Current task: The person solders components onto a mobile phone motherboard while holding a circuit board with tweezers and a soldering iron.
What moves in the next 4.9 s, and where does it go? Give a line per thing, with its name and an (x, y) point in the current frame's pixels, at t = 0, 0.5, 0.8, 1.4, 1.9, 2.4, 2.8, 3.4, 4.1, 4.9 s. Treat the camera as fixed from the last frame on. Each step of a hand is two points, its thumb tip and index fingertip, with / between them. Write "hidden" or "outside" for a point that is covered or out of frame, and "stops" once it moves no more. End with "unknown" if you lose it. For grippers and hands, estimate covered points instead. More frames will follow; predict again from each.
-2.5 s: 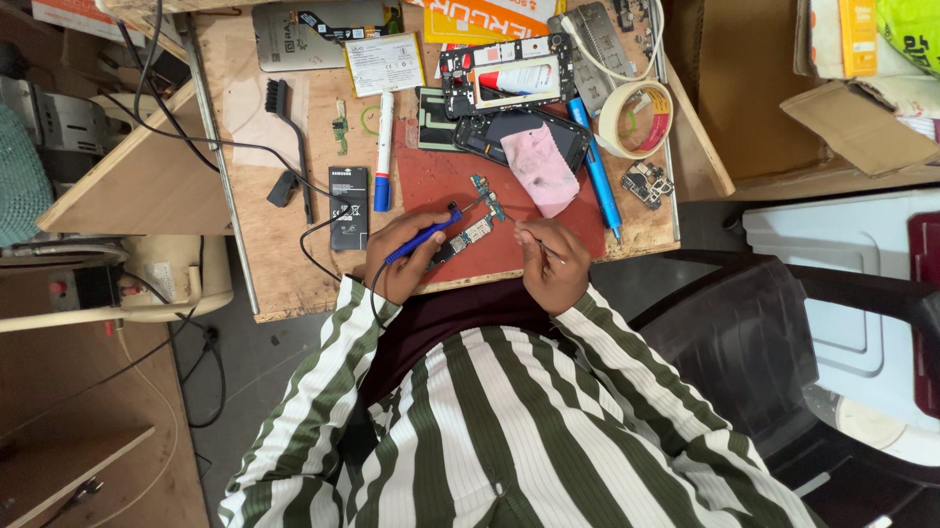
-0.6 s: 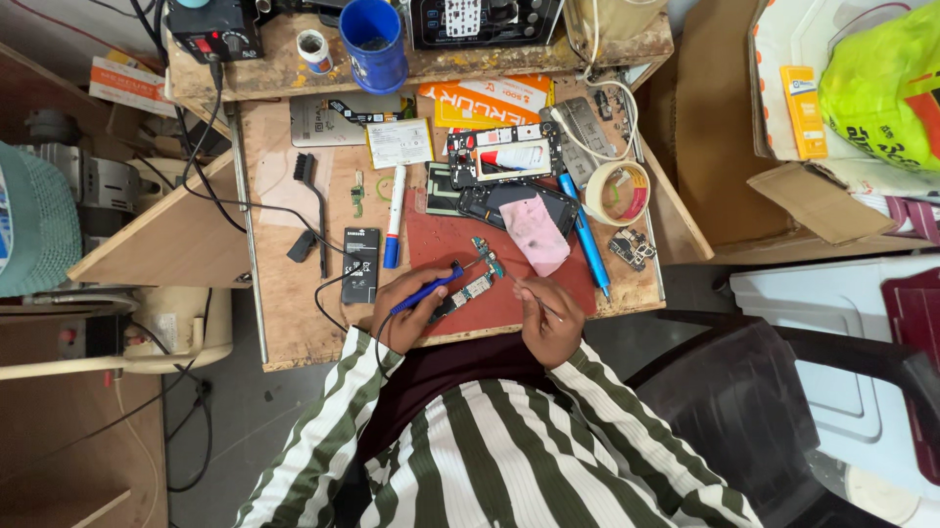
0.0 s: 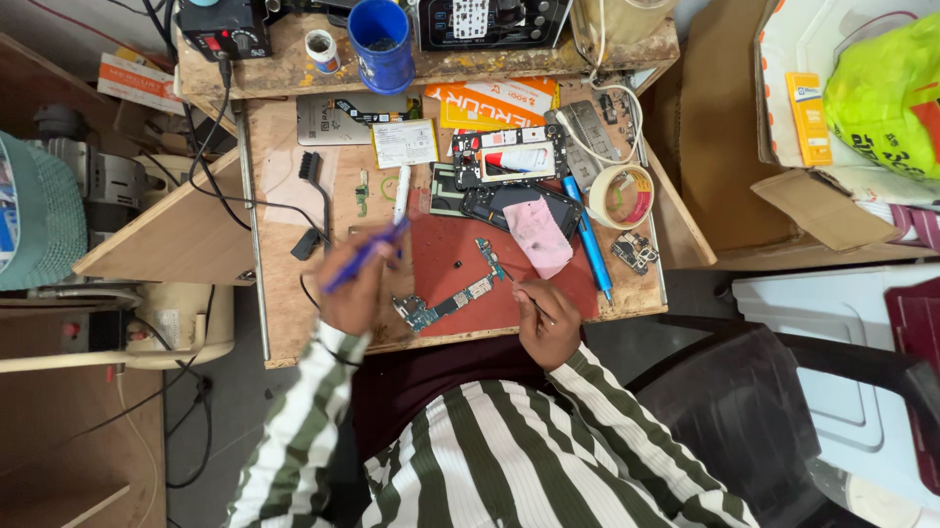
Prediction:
blue soldering iron: (367, 251) (249, 49) (274, 38) (267, 54) (234, 59) (215, 51) (315, 32) (323, 28) (305, 26) (266, 51)
left hand: (387, 247)/(389, 230) (265, 44)/(268, 48) (290, 34)/(287, 41) (287, 45)/(286, 44) (254, 44)/(254, 34) (237, 36)/(242, 27) (333, 29)/(336, 29) (352, 30)/(344, 29) (325, 22)/(321, 20) (277, 40)/(291, 29)

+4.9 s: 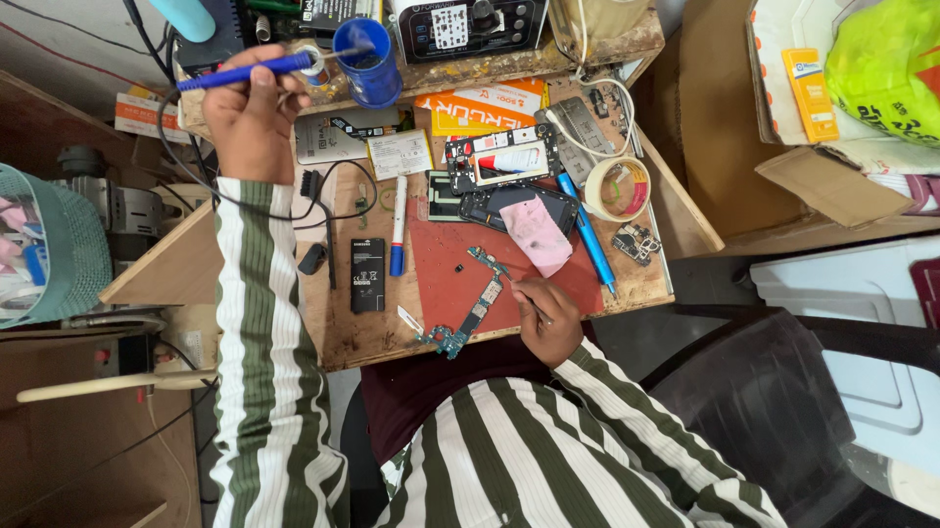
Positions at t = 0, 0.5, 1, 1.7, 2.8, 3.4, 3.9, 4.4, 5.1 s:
blue soldering iron: (253, 72) (303, 163) (328, 182) (330, 187) (422, 257) (424, 258) (428, 261) (431, 262) (434, 266)
metal tweezers: (526, 298) (527, 301) (524, 301) (501, 310) (470, 313) (470, 311) (470, 311) (469, 314) (464, 317)
left hand: (262, 60)/(275, 49) (311, 161)/(324, 148) (335, 179)/(348, 168) (338, 184)/(351, 171) (433, 259)/(437, 249) (437, 260)/(440, 250) (442, 260)/(442, 250) (444, 263)/(447, 251) (444, 264)/(450, 254)
right hand: (519, 292)/(518, 284) (519, 294)/(517, 285) (514, 294)/(514, 283) (487, 337)/(490, 317) (470, 347)/(466, 326) (472, 348)/(470, 328) (471, 347)/(469, 329) (465, 347)/(464, 326) (459, 341)/(459, 326)

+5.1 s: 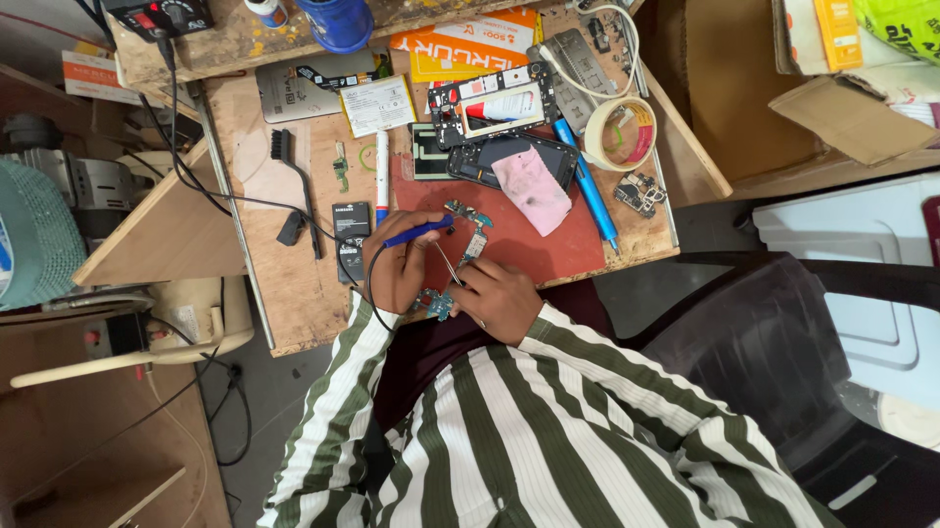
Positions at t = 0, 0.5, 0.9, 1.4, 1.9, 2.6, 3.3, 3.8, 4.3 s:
metal tweezers: (458, 283) (450, 283) (445, 284) (495, 282) (513, 266) stops
right hand: (454, 308)/(453, 293) (441, 307)/(445, 293) (438, 309)/(441, 291) (509, 309)/(497, 294) (519, 283)/(505, 267) stops

